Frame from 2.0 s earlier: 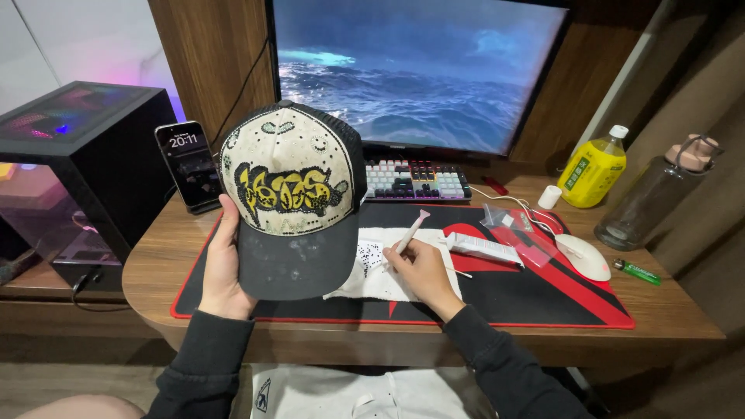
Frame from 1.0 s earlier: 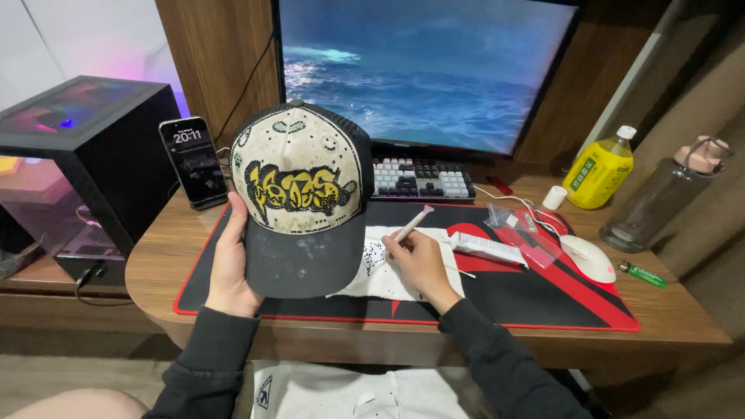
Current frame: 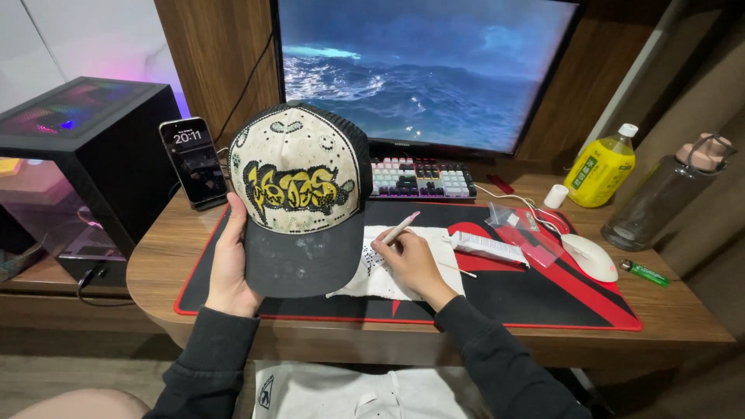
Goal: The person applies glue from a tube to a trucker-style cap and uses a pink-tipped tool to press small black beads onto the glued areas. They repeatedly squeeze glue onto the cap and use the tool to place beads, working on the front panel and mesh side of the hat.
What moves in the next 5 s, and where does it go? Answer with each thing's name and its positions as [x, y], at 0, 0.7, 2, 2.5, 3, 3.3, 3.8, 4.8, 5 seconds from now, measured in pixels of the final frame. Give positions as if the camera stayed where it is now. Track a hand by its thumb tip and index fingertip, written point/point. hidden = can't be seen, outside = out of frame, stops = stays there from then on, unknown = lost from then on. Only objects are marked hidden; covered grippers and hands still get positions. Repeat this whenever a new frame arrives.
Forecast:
black and cream trucker cap: [302, 199] [298, 198] [355, 238] [383, 247] [382, 253] stops
white pink-tipped picker pen: [397, 232] [399, 222] [548, 186] [557, 189] [552, 200] [553, 206] [546, 209] [539, 204] [542, 203]
left hand: [236, 186]/[274, 181] [230, 185]/[269, 179] [290, 200]/[325, 213] [319, 221]/[362, 218] [315, 222]/[358, 216] [318, 224]/[359, 220] [318, 225]/[358, 222] [316, 225]/[350, 222] [317, 225]/[352, 219]
right hand: [372, 244]/[376, 245] [374, 234]/[378, 238] [493, 180]/[476, 192] [500, 186]/[487, 196] [484, 197]/[474, 204] [477, 203]/[469, 211] [468, 206]/[463, 211] [466, 203]/[461, 209] [471, 200]/[465, 208]

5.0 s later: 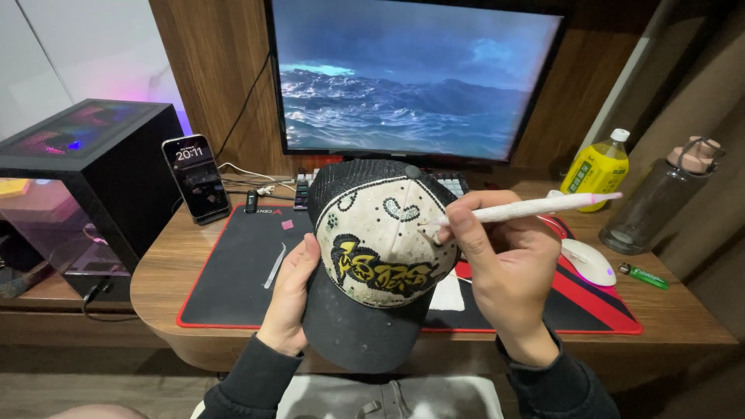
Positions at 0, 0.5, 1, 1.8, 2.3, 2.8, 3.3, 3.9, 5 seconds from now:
black and cream trucker cap: [378, 263] [374, 256] [375, 253] [380, 261] [380, 264] [383, 264] [383, 264] [388, 265] [320, 237]
white pink-tipped picker pen: [525, 209] [521, 197] [504, 188] [511, 189] [506, 187] [501, 191] [501, 190] [509, 184] [430, 202]
left hand: [313, 236]/[348, 230] [309, 233]/[342, 229] [310, 234]/[341, 229] [318, 242]/[344, 240] [322, 242]/[343, 251] [323, 239]/[353, 236] [323, 237]/[354, 236] [332, 240]/[371, 239] [266, 215]/[286, 227]
right hand: [457, 208]/[452, 216] [480, 196]/[467, 206] [488, 182]/[472, 207] [483, 185]/[467, 201] [479, 184]/[465, 199] [473, 186]/[461, 202] [473, 184]/[459, 200] [496, 173]/[478, 198] [420, 199]/[426, 226]

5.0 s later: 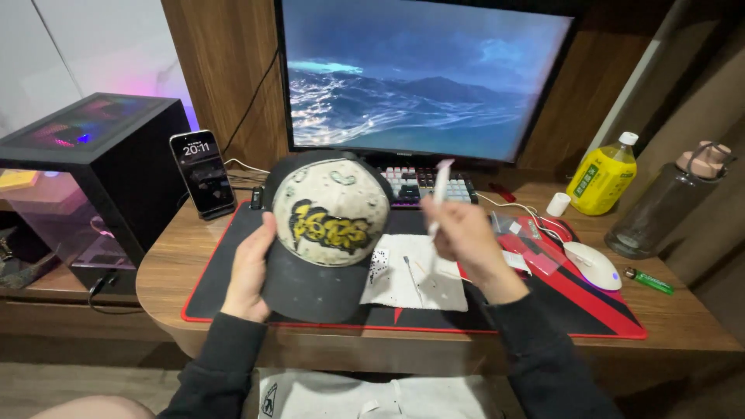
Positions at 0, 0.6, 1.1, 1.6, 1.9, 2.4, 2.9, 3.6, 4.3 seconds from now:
black and cream trucker cap: [326, 234] [319, 235] [319, 236] [326, 240] [346, 250] [352, 240] [365, 242] [378, 245] [378, 244]
white pink-tipped picker pen: [439, 200] [407, 266] [403, 272] [403, 272] [403, 272] [403, 272] hidden hidden hidden
silver and red glue tube: [514, 262] [514, 262] [514, 262] [476, 250] [482, 214] [564, 156] [503, 241] [470, 336] [444, 349]
left hand: [272, 210]/[292, 223] [266, 208]/[293, 219] [265, 212]/[291, 222] [273, 209]/[301, 223] [292, 218]/[313, 232] [303, 224]/[330, 218] [329, 232]/[344, 213] [361, 258]/[373, 243] [361, 262]/[369, 271]
right hand: [426, 198]/[431, 225] [389, 271]/[410, 284] [405, 252]/[420, 259] [477, 265]/[468, 240] [475, 230]/[478, 200] [538, 196]/[635, 93] [437, 233]/[433, 195] [401, 294]/[432, 264] [389, 303]/[417, 276]

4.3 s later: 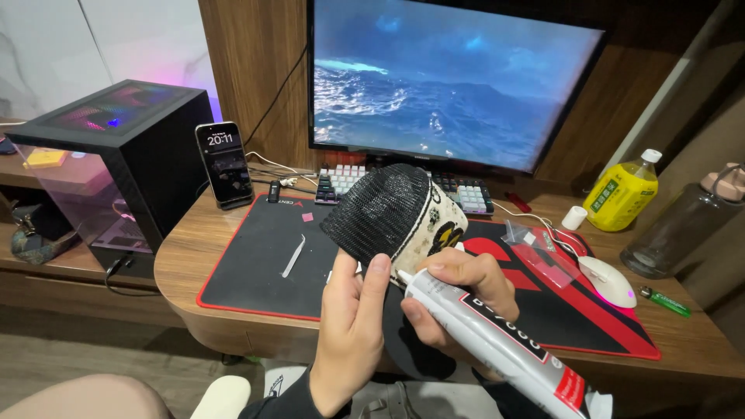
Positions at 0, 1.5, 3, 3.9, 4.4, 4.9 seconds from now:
silver and red glue tube: [503, 341] [511, 343] [514, 333] [535, 336] [526, 337] [550, 327]
left hand: [380, 260]/[387, 270] [377, 251]/[386, 218] [384, 258]/[395, 239] [380, 253]/[390, 218] stops
right hand: [407, 303]/[437, 278] [422, 302]/[449, 280] [422, 289]/[451, 273] [442, 292]/[468, 274] [435, 289]/[459, 274] [453, 282]/[480, 266]

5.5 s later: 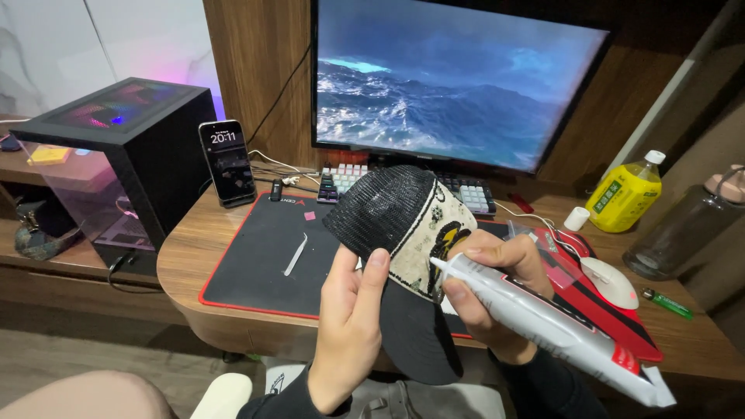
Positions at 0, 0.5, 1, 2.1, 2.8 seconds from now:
black and cream trucker cap: [404, 250] [401, 247] [402, 247] [400, 255] [355, 227]
silver and red glue tube: [547, 324] [542, 331] [534, 336] [637, 239] [497, 208]
left hand: [381, 252]/[390, 212] [373, 247]/[386, 217] [378, 249]/[392, 229] [366, 239]/[377, 253] [327, 224]/[333, 243]
right hand: [451, 283]/[478, 266] [440, 292]/[464, 274] [434, 298]/[457, 275] [583, 206]/[563, 229] [499, 231]/[520, 172]

